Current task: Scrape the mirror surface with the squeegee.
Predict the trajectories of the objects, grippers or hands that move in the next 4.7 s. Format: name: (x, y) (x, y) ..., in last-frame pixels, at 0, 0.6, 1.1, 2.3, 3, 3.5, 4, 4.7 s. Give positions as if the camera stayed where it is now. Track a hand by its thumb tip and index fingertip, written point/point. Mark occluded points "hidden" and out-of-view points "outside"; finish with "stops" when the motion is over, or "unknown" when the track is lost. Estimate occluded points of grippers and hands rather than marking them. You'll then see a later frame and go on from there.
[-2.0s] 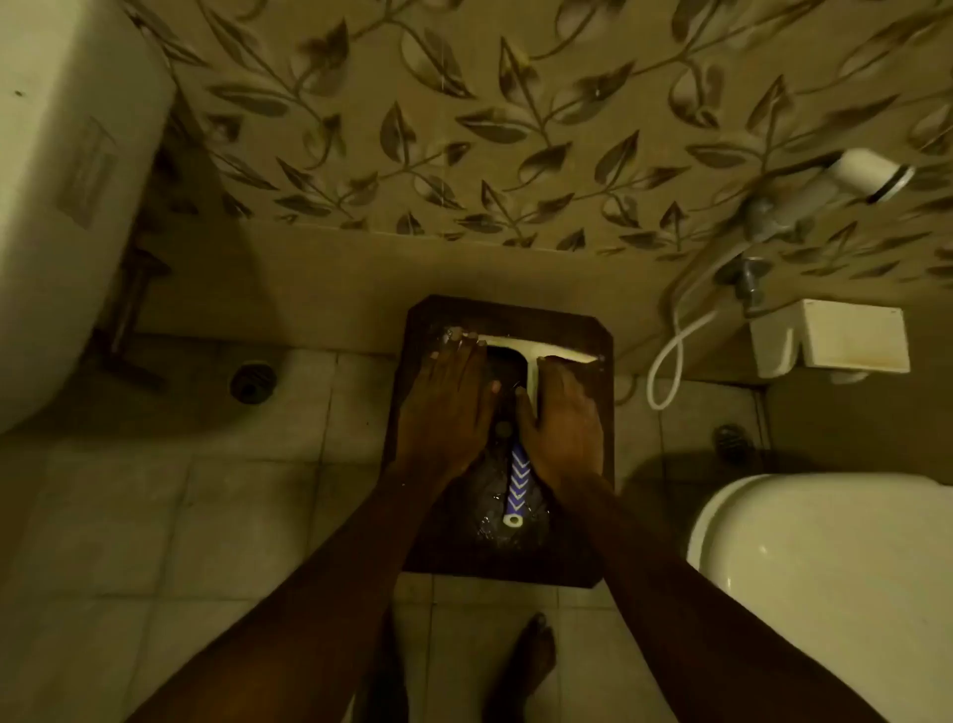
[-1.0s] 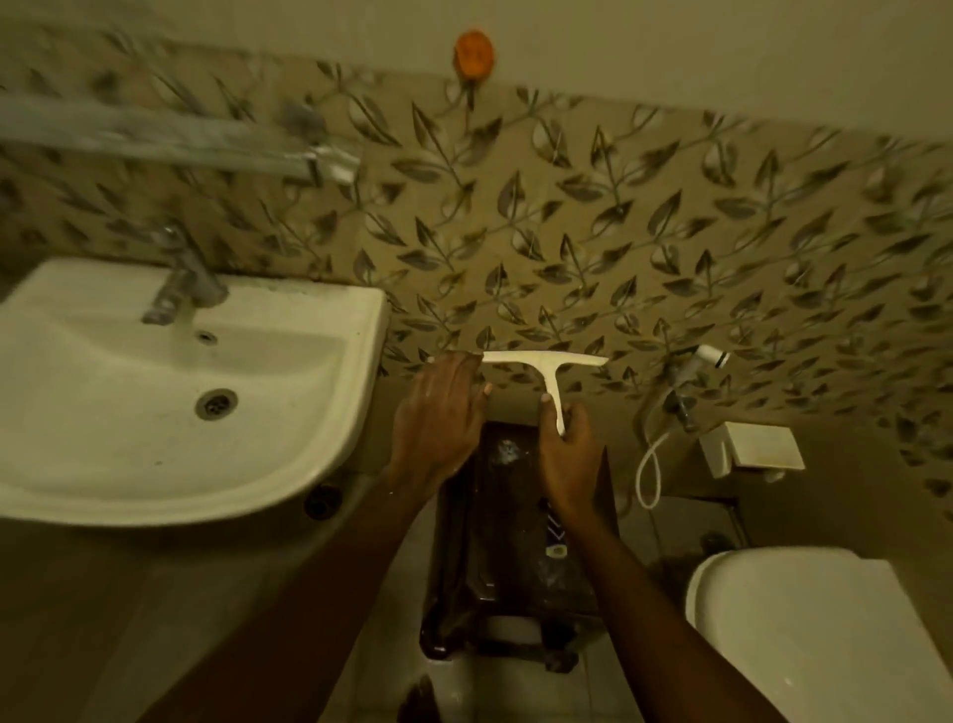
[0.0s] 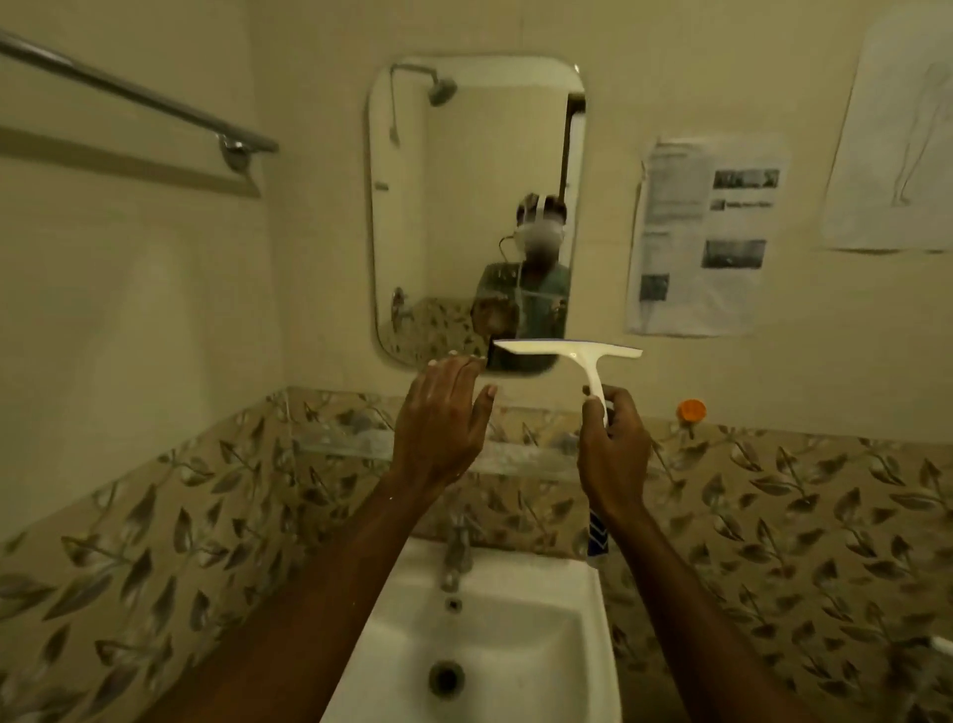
white squeegee with blue striped handle: (603, 414) (547, 222) (531, 137) (550, 102) (548, 96) (514, 217) (526, 202) (529, 183)
left hand: (486, 388)/(475, 366) (415, 203)/(410, 194) (374, 155)/(359, 150) (364, 148)/(373, 172) (363, 151)/(373, 174) (364, 153)/(372, 173) (364, 153)/(374, 174) (363, 161)/(375, 183)
right hand: (593, 399)/(582, 394) (538, 193)/(536, 197) (520, 100)/(524, 115) (526, 61)/(535, 83) (526, 62)/(537, 83) (503, 170)/(506, 205) (520, 157)/(516, 190) (519, 134)/(522, 166)

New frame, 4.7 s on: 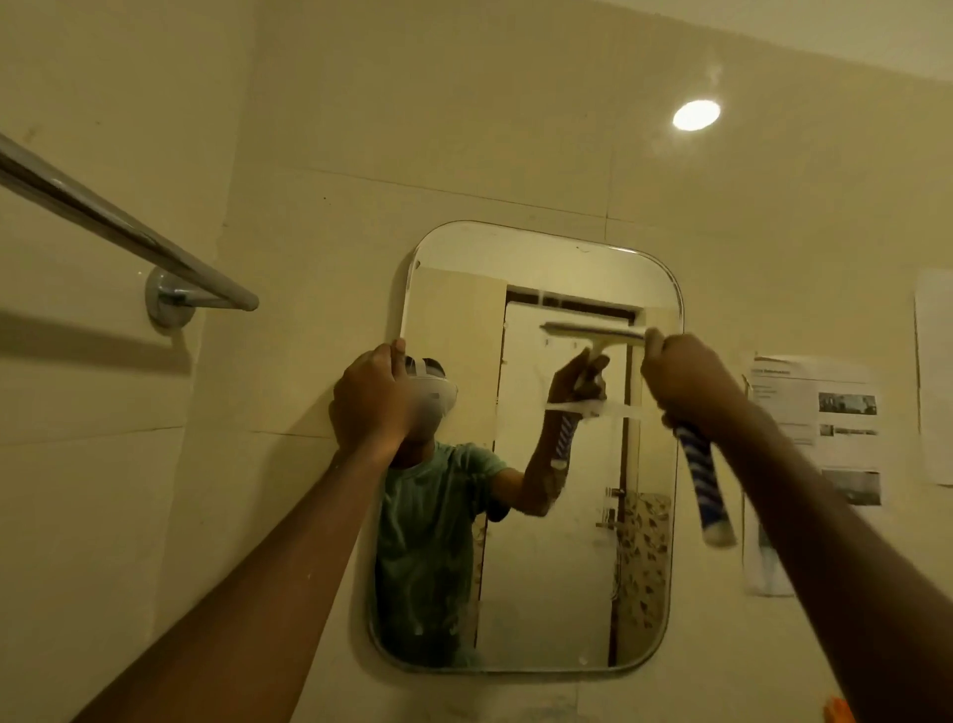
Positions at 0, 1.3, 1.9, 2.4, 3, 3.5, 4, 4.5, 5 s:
white squeegee with blue striped handle: (675, 398) (677, 471) (681, 478) (673, 628) outside (662, 710) (667, 713) outside (659, 602)
left hand: (395, 335)/(396, 365) (384, 403)/(385, 427) (387, 404)/(387, 429) (388, 407)/(388, 430) (386, 408)/(386, 429) (386, 408)/(385, 429) (385, 408)/(383, 427) (387, 408)/(382, 425) (384, 382)/(369, 420)
right hand: (647, 332)/(644, 371) (650, 399)/(641, 444) (655, 406)/(644, 451) (646, 546)/(630, 586) (628, 643)/(617, 686) (641, 632)/(625, 674) (642, 632)/(629, 678) (639, 660)/(629, 709) (636, 526)/(623, 572)

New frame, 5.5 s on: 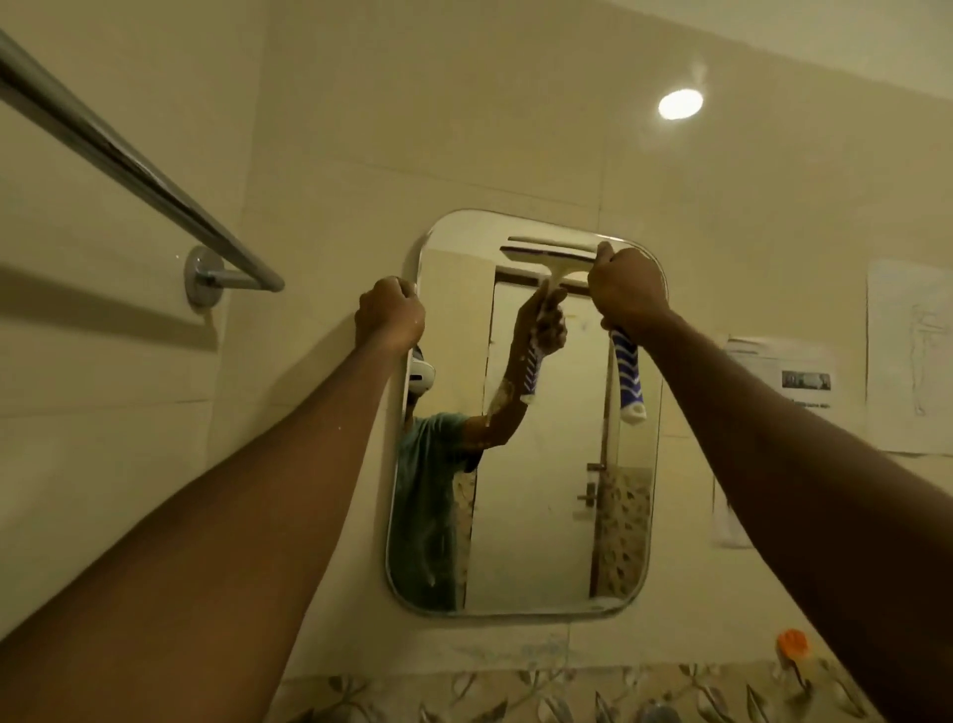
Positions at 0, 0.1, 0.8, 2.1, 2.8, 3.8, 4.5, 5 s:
white squeegee with blue striped handle: (614, 301) (604, 282) (605, 277) (550, 289) (533, 315) (532, 464) (522, 456) (513, 558)
left hand: (408, 290)/(414, 298) (412, 288)/(413, 301) (412, 287)/(411, 299) (396, 282)/(411, 312) (376, 264)/(415, 306) (395, 280)/(403, 318) (399, 313)/(406, 345) (398, 341)/(403, 370)
right hand: (604, 241)/(598, 282) (591, 228)/(588, 255) (586, 219)/(587, 249) (536, 225)/(530, 263) (517, 245)/(511, 286) (515, 394)/(504, 434) (507, 385)/(493, 426) (505, 483)/(490, 527)

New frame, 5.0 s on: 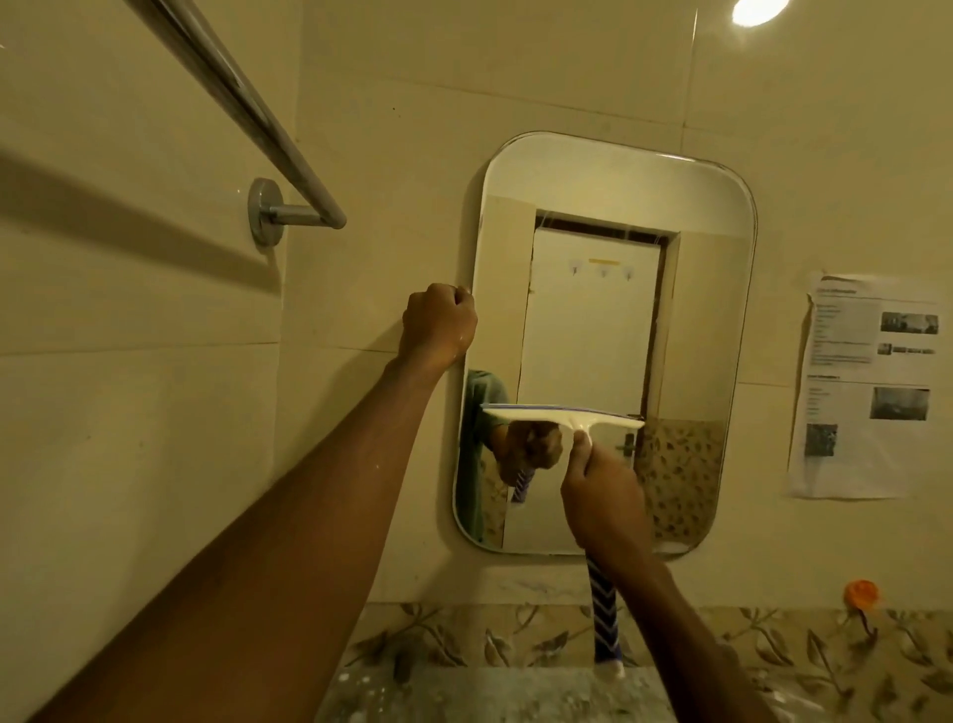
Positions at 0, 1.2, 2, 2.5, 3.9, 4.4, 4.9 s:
white squeegee with blue striped handle: (590, 502) (572, 540) (579, 530) (560, 586) (613, 691) (671, 386) (701, 245)
left hand: (462, 281)/(466, 313) (461, 298)/(468, 340) (447, 352)/(457, 387) (445, 355)/(457, 389) (445, 355)/(457, 388) (469, 254)/(464, 263) (489, 191)/(483, 211)
right hand: (580, 429)/(565, 472) (548, 469)/(536, 503) (574, 463)/(558, 495) (546, 520)/(532, 555) (594, 612)/(582, 653) (655, 329)/(641, 352) (689, 173)/(676, 220)

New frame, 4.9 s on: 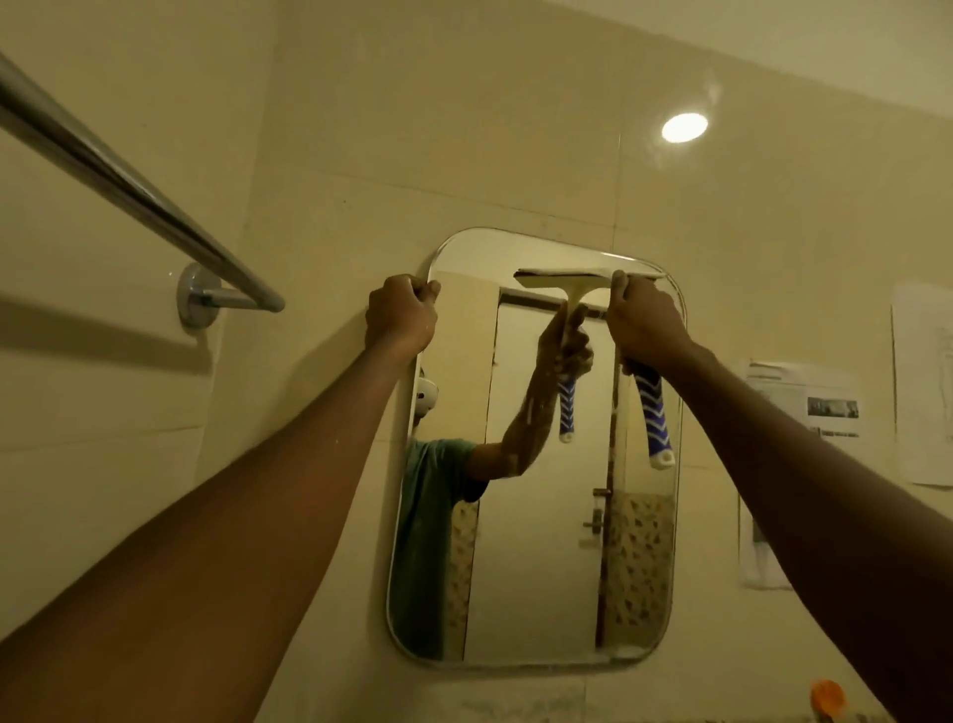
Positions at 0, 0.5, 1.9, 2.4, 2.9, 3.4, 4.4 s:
white squeegee with blue striped handle: (633, 335) (648, 317) (696, 449) (681, 483) (624, 491) (598, 471) (546, 358)
left hand: (434, 279)/(429, 296) (435, 280)/(428, 301) (435, 281)/(427, 299) (435, 280)/(427, 300) (433, 281)/(426, 299) (432, 281)/(424, 300) (387, 247)/(427, 297)
right hand: (616, 271)/(609, 311) (620, 252)/(623, 294) (653, 375)/(659, 420) (640, 407)/(643, 455) (584, 421)/(586, 457) (567, 406)/(564, 437) (517, 301)/(519, 331)

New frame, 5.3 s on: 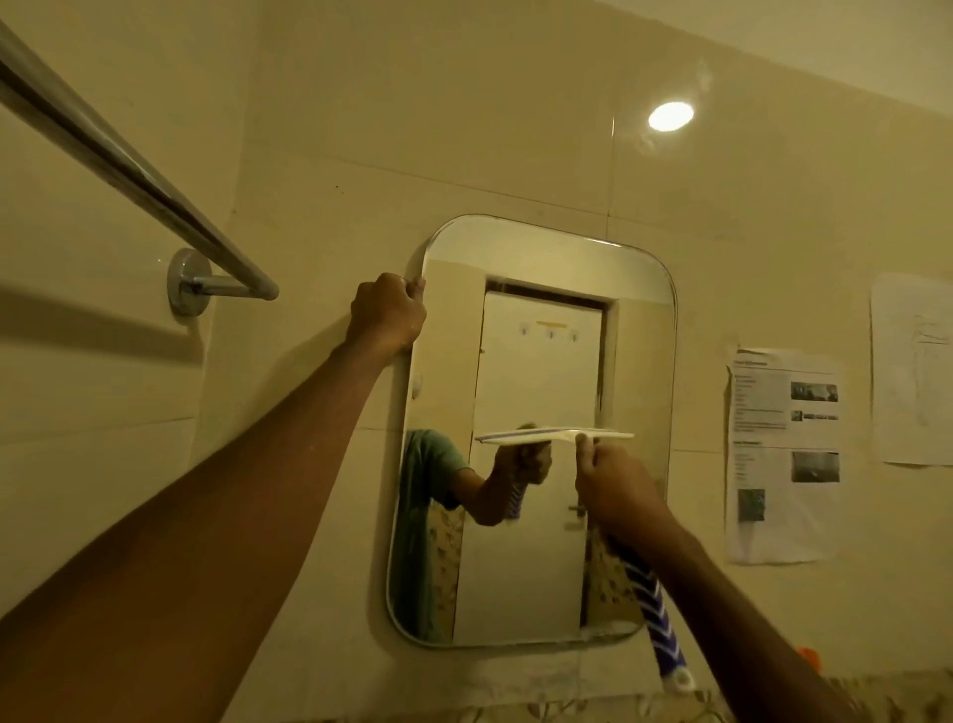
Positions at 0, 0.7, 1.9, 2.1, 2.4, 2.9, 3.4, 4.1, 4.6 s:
white squeegee with blue striped handle: (612, 514) (663, 416) (665, 556) (691, 467) (653, 631) (588, 550) (554, 488) (554, 442) (536, 464)
left hand: (421, 276)/(413, 307) (420, 324)/(407, 365) (412, 341)/(401, 381) (408, 364)/(398, 398) (407, 375)/(395, 410) (410, 377)/(402, 415) (408, 380)/(402, 417) (381, 359)/(404, 410) (370, 349)/(409, 411)
right hand: (577, 431)/(572, 481) (629, 347)/(628, 396) (632, 472)/(620, 515) (667, 393)/(656, 432) (634, 554)/(618, 593) (572, 471)/(557, 516) (542, 415)/(526, 458) (527, 389)/(530, 382) (507, 395)/(510, 403)

